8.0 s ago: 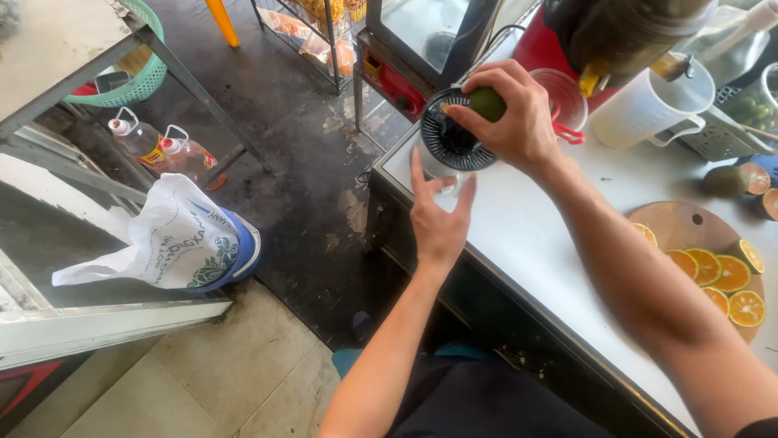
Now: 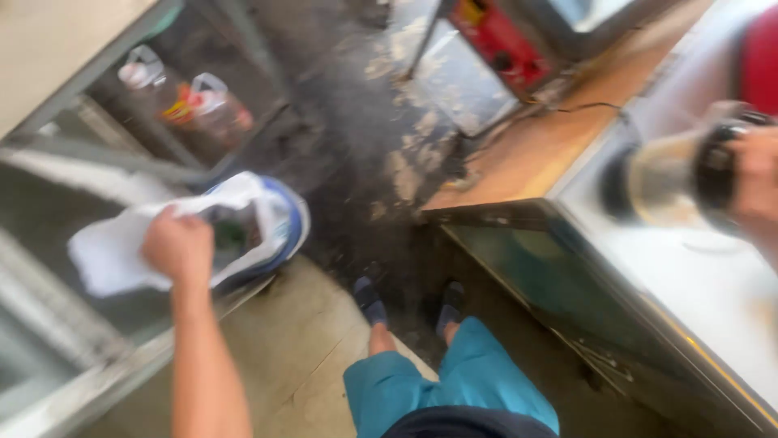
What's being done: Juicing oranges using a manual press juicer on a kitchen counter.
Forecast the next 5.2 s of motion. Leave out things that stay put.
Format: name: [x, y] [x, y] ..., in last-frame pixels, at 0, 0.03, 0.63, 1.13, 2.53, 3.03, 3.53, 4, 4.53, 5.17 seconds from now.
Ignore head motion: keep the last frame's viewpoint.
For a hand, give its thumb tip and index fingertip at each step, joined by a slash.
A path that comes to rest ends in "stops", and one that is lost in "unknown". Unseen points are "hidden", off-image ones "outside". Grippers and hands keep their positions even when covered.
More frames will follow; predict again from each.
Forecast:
green-skinned orange half: [764, 177] [764, 177] [710, 189] [715, 251] hidden hidden hidden hidden hidden hidden
green-skinned orange half: hidden hidden outside outside outside [756, 185] [691, 194] [692, 184] [700, 189] [695, 191]
left hand: [194, 223]/[189, 215] [185, 218]/[174, 203] [655, 193]/[648, 172] [538, 244]/[532, 225] outside [723, 282]/[621, 230] [691, 252]/[602, 200] [683, 247]/[602, 195] [684, 248]/[605, 193] [681, 254]/[605, 197]
right hand: [736, 155]/[731, 161] [736, 155]/[731, 161] [692, 170]/[686, 174] outside/[719, 180] outside [712, 189]/[756, 170] [662, 166]/[669, 177] [666, 156]/[668, 167] [679, 152]/[668, 175] [669, 161]/[665, 176]

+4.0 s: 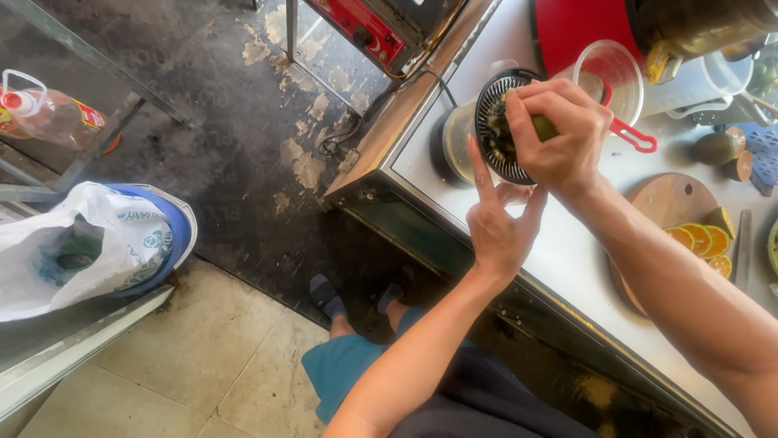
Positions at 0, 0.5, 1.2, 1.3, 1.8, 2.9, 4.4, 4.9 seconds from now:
green-skinned orange half: [542, 127] [551, 130] [547, 133] [545, 134] [542, 133] [521, 118] [563, 216] [503, 229]
left hand: [542, 188]/[465, 148] [541, 189]/[469, 145] [542, 195]/[466, 149] [542, 195]/[469, 148] [541, 196]/[468, 151] [558, 190]/[471, 141] [527, 125]/[539, 120] [570, 136]/[558, 117]
right hand: [511, 101]/[515, 111] [522, 95]/[519, 120] [516, 106]/[516, 121] [514, 105]/[517, 117] [511, 104]/[515, 116] [501, 103]/[509, 113] [599, 180]/[573, 180] [537, 198]/[502, 200]

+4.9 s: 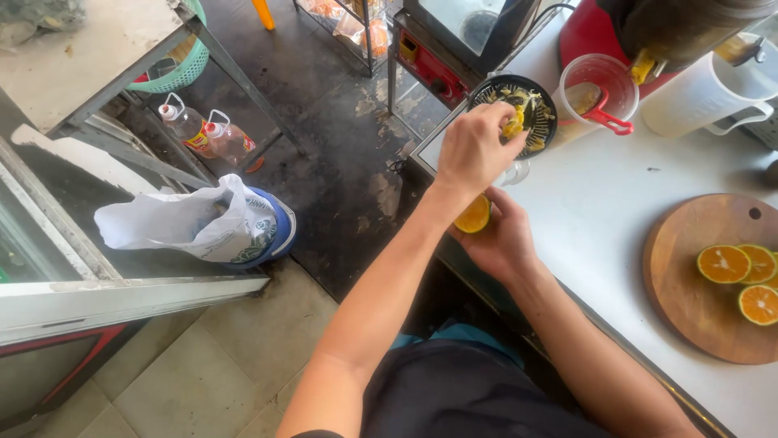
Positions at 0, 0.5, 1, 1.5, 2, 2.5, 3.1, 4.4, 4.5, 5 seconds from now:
green-skinned orange half: [472, 213] [497, 216] [357, 224] hidden hidden hidden hidden hidden hidden hidden
green-skinned orange half: [723, 263] [723, 263] [692, 269] [663, 275] [635, 281] [577, 263] [481, 118] [488, 125] stops
clump of orange pulp: [512, 122] [528, 40] hidden hidden hidden hidden hidden hidden hidden hidden
left hand: [521, 133]/[512, 118] [526, 44]/[527, 37] [327, 249]/[321, 234] [341, 266]/[343, 256] [634, 306]/[665, 258] [586, 268]/[573, 221] [476, 167]/[419, 132] [475, 173]/[415, 133] stops
right hand: [490, 181]/[467, 186] [518, 193]/[495, 185] [363, 197]/[344, 208] [317, 194]/[308, 192] [715, 363]/[718, 345] [609, 241]/[583, 230] [446, 105]/[451, 103] [442, 102]/[443, 111] stops

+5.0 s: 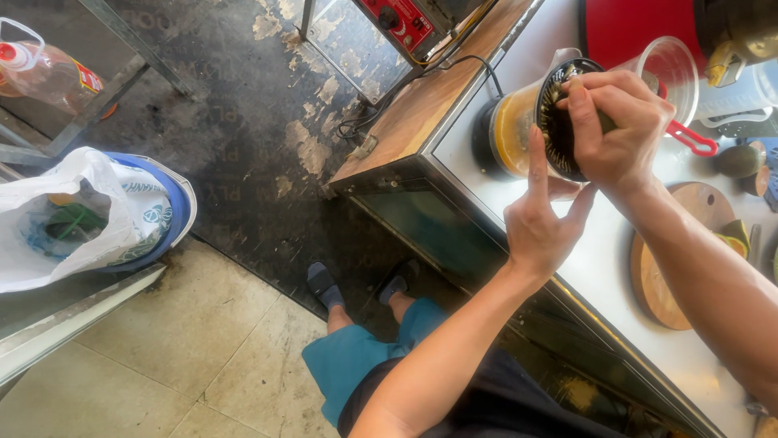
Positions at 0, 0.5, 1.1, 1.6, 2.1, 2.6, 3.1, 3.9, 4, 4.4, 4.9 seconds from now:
green-skinned orange half: [605, 120] [605, 123] [595, 123] [616, 108] [763, 155] [734, 286] [643, 201] hidden hidden hidden hidden
green-skinned orange half: [730, 261] [730, 261] [730, 261] [730, 261] [730, 261] [730, 261] [662, 227] [700, 125] [646, 121] [620, 123] [610, 128]
left hand: [589, 186]/[526, 132] [588, 188]/[529, 136] [592, 191]/[535, 135] [601, 186]/[542, 132] [606, 174]/[584, 145] [689, 279]/[716, 244] [655, 247]/[656, 194] [641, 210]/[593, 144] [618, 205]/[572, 137] [608, 185]/[554, 123] [602, 186]/[546, 123]
right hand: [573, 89]/[567, 103] [574, 91]/[569, 102] [577, 97]/[576, 106] [592, 92]/[595, 102] outside [777, 277]/[767, 271] [674, 186]/[666, 178] [649, 116]/[669, 97] [599, 119]/[623, 95] [585, 96]/[593, 102] [577, 100]/[581, 108]

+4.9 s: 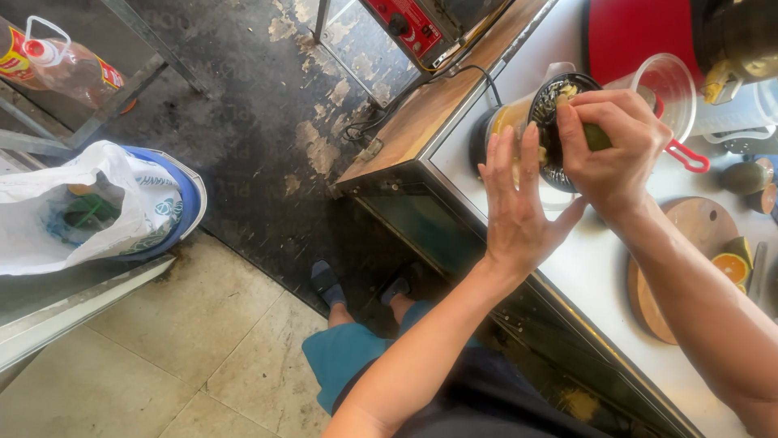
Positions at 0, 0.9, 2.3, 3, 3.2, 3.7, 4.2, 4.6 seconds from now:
green-skinned orange half: [594, 136] [608, 130] [601, 129] [596, 113] [683, 107] [754, 235] [710, 229] [710, 229]
green-skinned orange half: [725, 299] [725, 299] [725, 299] [725, 299] [725, 299] [725, 299] [725, 299] [710, 294]
left hand: [588, 194]/[529, 129] [591, 196]/[532, 133] [588, 194]/[540, 127] [608, 198]/[564, 137] [602, 199]/[562, 137] [620, 144]/[595, 101] [661, 146]/[681, 144] [680, 277]/[694, 254]
right hand: [562, 107]/[566, 115] [578, 99]/[570, 112] [574, 90]/[565, 112] [569, 101]/[572, 111] [713, 42]/[660, 72] [768, 217]/[776, 203] [687, 209]/[694, 186] outside

